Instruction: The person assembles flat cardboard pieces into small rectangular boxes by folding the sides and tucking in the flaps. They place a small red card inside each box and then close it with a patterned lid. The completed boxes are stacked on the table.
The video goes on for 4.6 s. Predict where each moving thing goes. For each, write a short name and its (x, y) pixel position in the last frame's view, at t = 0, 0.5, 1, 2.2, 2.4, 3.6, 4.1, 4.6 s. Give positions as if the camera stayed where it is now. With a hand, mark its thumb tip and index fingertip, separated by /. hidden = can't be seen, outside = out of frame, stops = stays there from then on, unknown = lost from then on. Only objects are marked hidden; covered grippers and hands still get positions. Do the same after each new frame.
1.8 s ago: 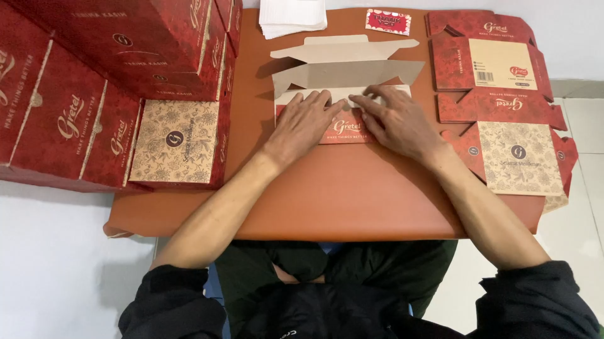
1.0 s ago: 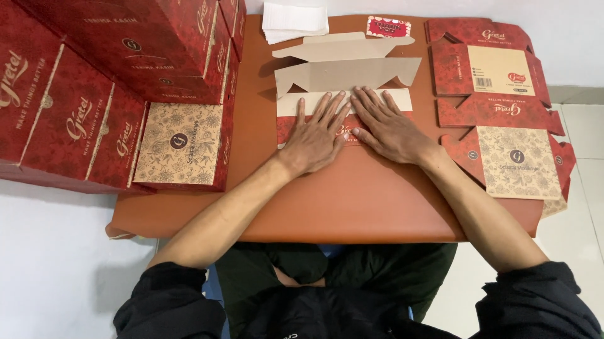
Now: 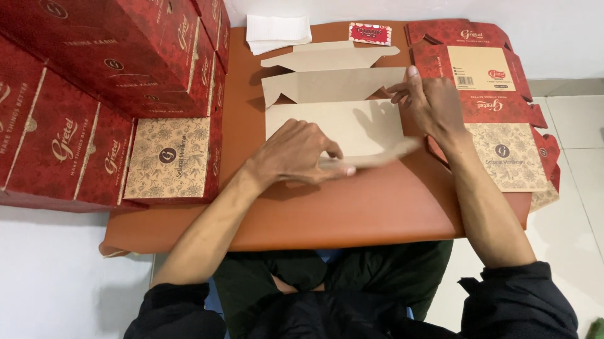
left hand: (350, 176)/(336, 162) (339, 172)/(344, 150) (339, 168)/(344, 148) (331, 149)/(333, 124) (329, 145)/(332, 123) (282, 95)/(283, 98) (295, 106)/(303, 88) (306, 125)/(310, 116)
right hand: (411, 69)/(387, 90) (387, 78)/(395, 113) (401, 76)/(387, 67) (358, 147)/(354, 122) (360, 147)/(354, 118) (351, 147)/(345, 119) (351, 139)/(344, 116) (349, 138)/(343, 116)

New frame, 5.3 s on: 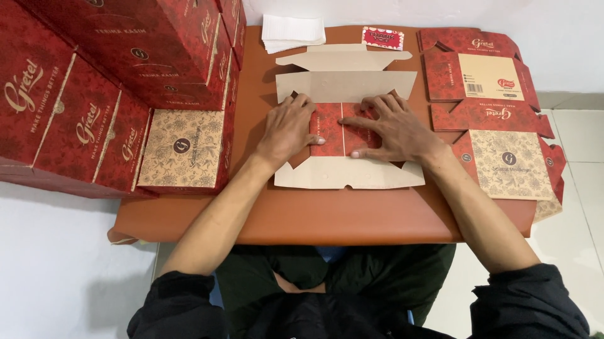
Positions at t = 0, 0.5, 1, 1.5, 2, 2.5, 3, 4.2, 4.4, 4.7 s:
red cardboard box with patterned lid: (345, 119) (344, 119) (346, 129) (345, 131) (384, 110) (417, 123) (396, 110) (379, 101) (376, 103) (375, 104)
left hand: (319, 144)/(315, 115) (322, 151)/(324, 115) (318, 165)/(324, 131) (316, 165)/(323, 131) (337, 160)/(355, 138) (337, 161)/(363, 156) (316, 150)/(337, 117) (340, 136)/(340, 117) (341, 139)/(341, 121) (344, 142)/(347, 126)
right hand: (349, 156)/(342, 121) (350, 140)/(347, 116) (409, 75)/(413, 64) (394, 103)/(394, 71) (447, 70)/(441, 53) (509, 65)/(505, 42) (400, 135)/(397, 128) (360, 132)/(361, 129) (359, 134)/(358, 131) (359, 138)/(358, 135)

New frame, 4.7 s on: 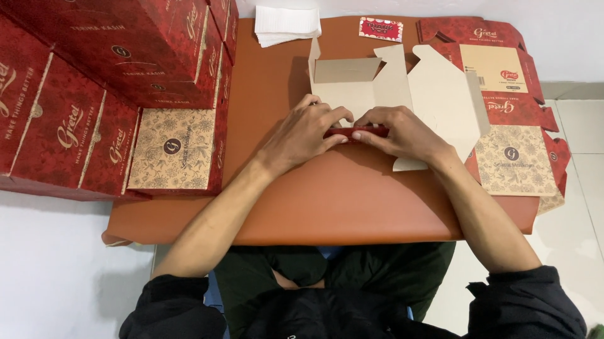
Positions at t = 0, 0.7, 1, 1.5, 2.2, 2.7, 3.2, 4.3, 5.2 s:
red cardboard box with patterned lid: (373, 100) (375, 99) (372, 98) (361, 96) (364, 99) (363, 100) (346, 108) (350, 123) (334, 101)
left hand: (341, 140)/(343, 124) (343, 138)/(347, 113) (343, 141)/(347, 114) (343, 142)/(347, 120) (349, 147)/(354, 126) (350, 149)/(357, 125) (360, 163)/(354, 146) (339, 159)/(344, 151) (334, 139)/(342, 108)
right hand: (357, 136)/(356, 132) (426, 169)/(393, 138) (409, 132)/(398, 114) (369, 128)/(362, 114) (382, 141)/(376, 133) (374, 146)/(376, 136) (367, 148)/(365, 146) (419, 86)/(394, 94) (366, 127)/(388, 133)

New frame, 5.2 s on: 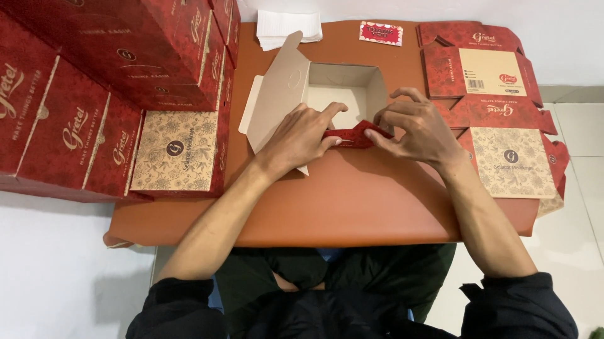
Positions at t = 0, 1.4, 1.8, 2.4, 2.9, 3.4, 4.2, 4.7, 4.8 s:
red cardboard box with patterned lid: (335, 104) (336, 93) (337, 93) (340, 92) (350, 98) (373, 123) (372, 135) stops
left hand: (335, 141)/(343, 110) (333, 128)/(322, 130) (336, 121)/(326, 118) (345, 132)/(340, 114) (343, 137)/(351, 131) (328, 136)/(334, 137) (265, 53)/(276, 61) (265, 28)/(273, 33) (281, 36)/(275, 39)
right hand: (367, 129)/(389, 135) (361, 123)/(369, 109) (359, 121)/(367, 116) (357, 122)/(352, 118) (356, 144)/(354, 131) (429, 101)/(407, 103) (414, 108)/(398, 121) (418, 105)/(402, 122) (421, 106)/(403, 122)

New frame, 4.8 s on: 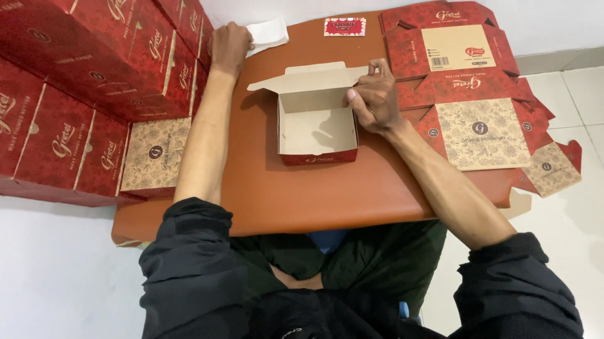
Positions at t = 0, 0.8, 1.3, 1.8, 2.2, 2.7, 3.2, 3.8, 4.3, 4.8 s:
red cardboard box with patterned lid: (317, 122) (317, 123) (319, 122) (321, 117) (319, 119) (322, 118) (318, 114) (303, 84) (311, 89) (313, 90)
white paper napkin: (264, 33) (326, 80) (318, 135) stops
small red thank-you card: (344, 26) (344, 26) (344, 26) (351, 28) (344, 26) (299, 107) stops
left hand: (251, 45)/(246, 48) (296, 94)/(292, 102) (305, 25)/(313, 30) (336, 30)/(337, 36) (321, 29)/(329, 46) (253, 73)/(259, 78) (266, 65)/(265, 63) (259, 68)/(258, 63) (277, 90)/(264, 51) (278, 94)/(275, 61)
right hand: (352, 88)/(347, 107) (370, 71)/(361, 79) (374, 69)/(361, 81) (375, 65)/(362, 76) (382, 64)/(366, 73) (373, 59)/(365, 62) (373, 60)/(369, 43) (364, 59)/(367, 49) (347, 75)/(359, 41) (350, 72)/(350, 51)

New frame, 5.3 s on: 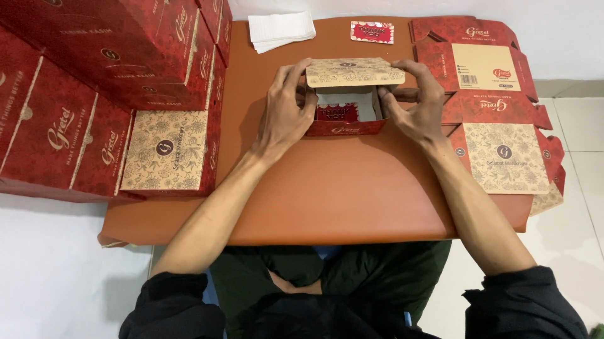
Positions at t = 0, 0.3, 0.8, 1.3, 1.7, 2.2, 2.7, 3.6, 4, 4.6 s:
red cardboard box with patterned lid: (349, 96) (349, 94) (351, 92) (348, 93) (347, 93) (347, 94) (346, 93) (314, 112) (132, 164) (133, 144)
left hand: (310, 95)/(311, 60) (316, 100)/(312, 64) (328, 128)/(341, 73) (330, 113)/(350, 101) (331, 114)/(351, 102) (332, 135)/(352, 107) (335, 127)/(350, 113) (329, 163)/(280, 96) (195, 184)/(93, 175) (297, 181)/(265, 153)
right hand: (382, 89)/(394, 66) (386, 90)/(390, 75) (391, 124)/(373, 83) (374, 105)/(367, 95) (368, 111)/(363, 98) (359, 122)/(361, 96) (356, 118)/(354, 106) (396, 92)/(385, 56) (382, 91)/(373, 66) (420, 72)/(435, 49)

